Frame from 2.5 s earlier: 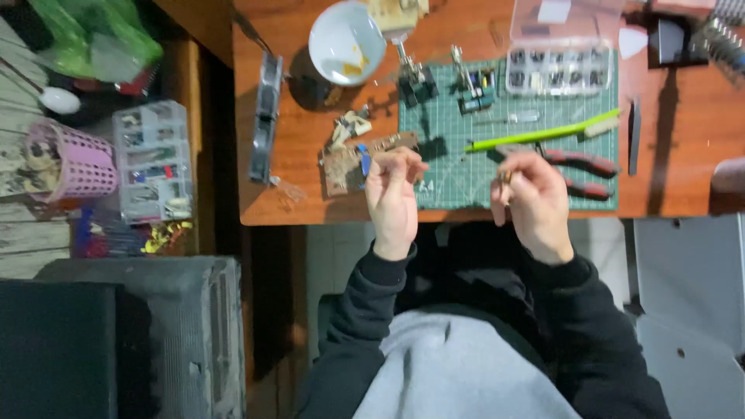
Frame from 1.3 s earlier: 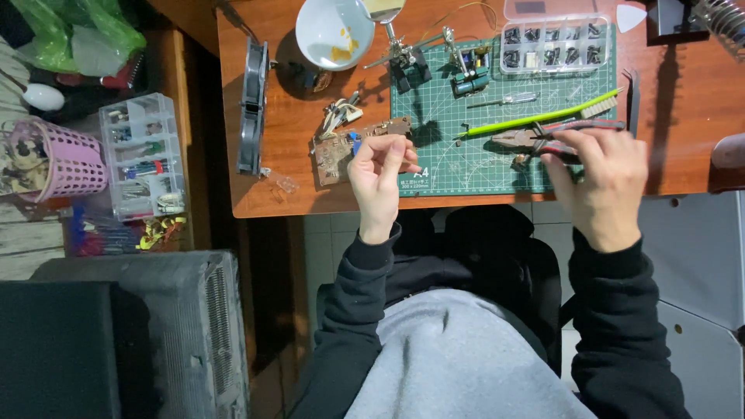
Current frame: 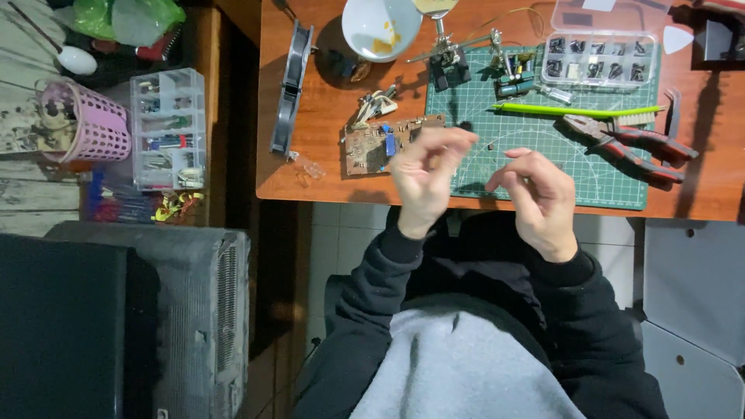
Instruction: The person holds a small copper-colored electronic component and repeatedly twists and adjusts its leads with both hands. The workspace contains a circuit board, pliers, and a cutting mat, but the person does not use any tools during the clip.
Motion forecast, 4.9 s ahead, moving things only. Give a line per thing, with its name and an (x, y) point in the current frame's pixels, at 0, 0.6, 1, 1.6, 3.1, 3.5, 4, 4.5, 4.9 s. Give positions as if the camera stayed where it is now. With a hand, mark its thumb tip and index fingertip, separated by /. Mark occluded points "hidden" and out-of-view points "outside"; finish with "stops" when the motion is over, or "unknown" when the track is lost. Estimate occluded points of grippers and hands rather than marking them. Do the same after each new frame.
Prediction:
copper wire bundle: (360, 71) (360, 71) (361, 67) (357, 76) (496, 167) (493, 158) (494, 147) (502, 159) (495, 159)
left hand: (469, 139)/(474, 138) (353, 76)/(353, 71) (359, 76)/(351, 59) (361, 82)/(352, 74) (485, 178)/(489, 160) (496, 168)/(497, 140) (484, 154)/(487, 139) (492, 163)/(495, 147) (488, 165)/(490, 148)
right hand: (504, 168)/(496, 184) (498, 166)/(490, 164) (526, 160)/(521, 165) (519, 162)/(512, 162) (510, 172)/(510, 176) (504, 165)/(504, 167) (538, 140)/(535, 144) (546, 147)/(536, 150) (520, 149)/(518, 146)

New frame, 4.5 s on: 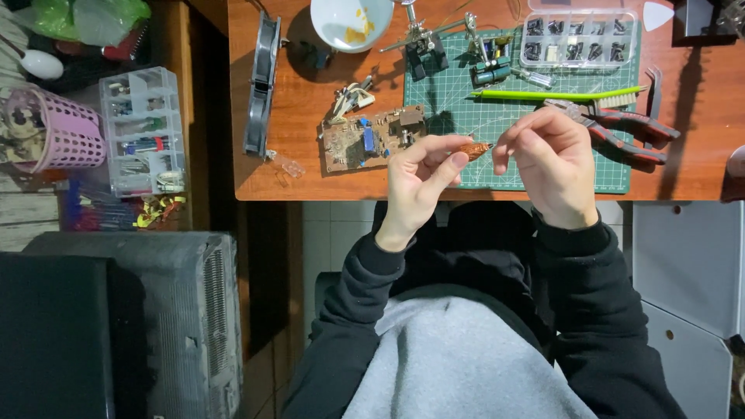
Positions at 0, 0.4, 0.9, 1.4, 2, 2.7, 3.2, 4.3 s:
copper wire bundle: (475, 150) (468, 150) (467, 148) (461, 152) (468, 150) (467, 140) (463, 146) (460, 145)
left hand: (466, 155)/(468, 138) (461, 156)/(462, 140) (469, 156)/(467, 141) (469, 158)/(464, 139) (459, 154)/(457, 143) (458, 146)/(450, 134) (461, 151)/(453, 139) (459, 149)/(454, 143)
right hand: (520, 134)/(511, 137) (493, 139)/(490, 135) (484, 136)/(476, 137) (478, 142)/(469, 146) (490, 133)/(480, 133) (489, 134)/(480, 127) (474, 138)/(465, 138) (475, 140)/(461, 142)

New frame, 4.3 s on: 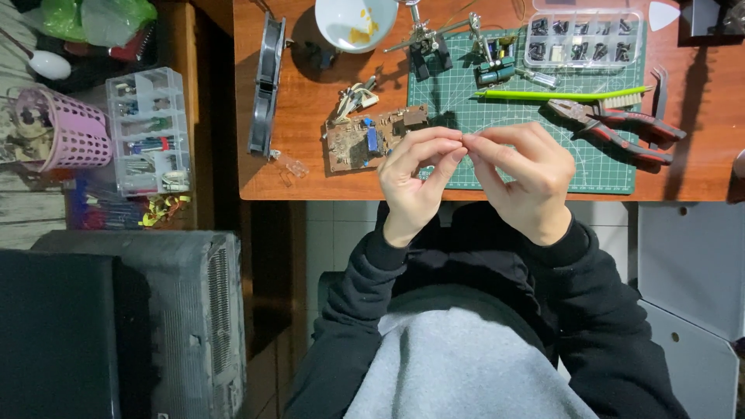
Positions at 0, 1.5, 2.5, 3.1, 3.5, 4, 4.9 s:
left hand: (463, 149)/(458, 143) (468, 149)/(461, 139) (443, 138)/(462, 133) (460, 142)/(461, 135) (460, 141)/(460, 137) (467, 143)/(462, 137) (446, 138)/(448, 133)

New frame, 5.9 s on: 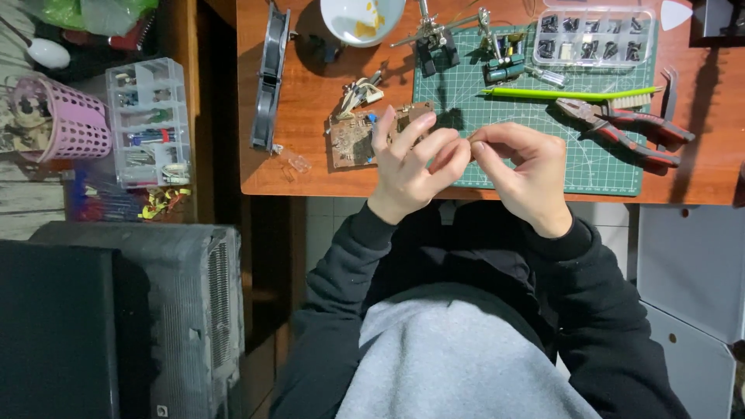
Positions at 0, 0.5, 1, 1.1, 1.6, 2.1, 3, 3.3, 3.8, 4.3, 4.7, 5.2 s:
copper wire bundle: (469, 151) (469, 143) (474, 147) (475, 147) (468, 158) (470, 160) (474, 154) (476, 145) (492, 141) (494, 142) (496, 142) (493, 153)
left hand: (455, 136)/(467, 149) (457, 141)/(465, 144) (470, 148)/(470, 145) (471, 148)/(470, 145) (470, 147)/(465, 147) (450, 143)/(457, 142) (466, 137)/(463, 139) (470, 130)/(477, 146) (488, 138)/(490, 145) (476, 132)/(482, 131) (487, 136)/(498, 147) (488, 141)/(487, 145)
right hand: (476, 140)/(472, 143) (480, 129)/(472, 135) (481, 134)/(475, 139) (482, 135)/(476, 138) (479, 142)/(473, 147) (484, 141)/(478, 145) (485, 136)/(479, 140) (490, 129)/(482, 133) (501, 129)/(493, 133) (514, 125)/(503, 128) (504, 128)/(499, 133) (497, 137)/(494, 141)

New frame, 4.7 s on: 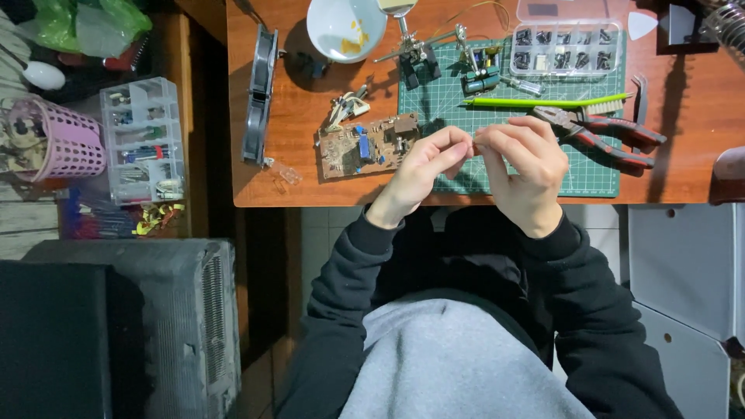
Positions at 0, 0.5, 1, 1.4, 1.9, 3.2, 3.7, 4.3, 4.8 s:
left hand: (465, 144)/(476, 153) (465, 148)/(465, 152) (456, 134)/(467, 138) (465, 138)/(475, 146) (466, 141)/(477, 137) (447, 135)/(463, 152) (468, 148)/(469, 152) (457, 152)/(466, 161) (469, 154)/(478, 159)

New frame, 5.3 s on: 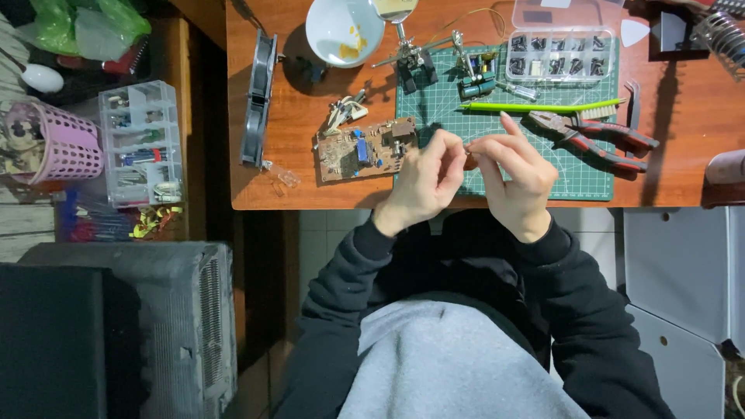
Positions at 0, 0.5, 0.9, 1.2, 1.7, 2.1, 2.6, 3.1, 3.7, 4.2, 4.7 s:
left hand: (464, 156)/(461, 160) (454, 145)/(466, 154) (462, 147)/(472, 157) (469, 155)/(470, 157) (446, 145)/(468, 160) (466, 158)/(474, 159) (459, 158)/(461, 156) (459, 151)/(469, 159) (457, 160)/(457, 160) (451, 150)/(464, 160) (456, 155)/(462, 149)

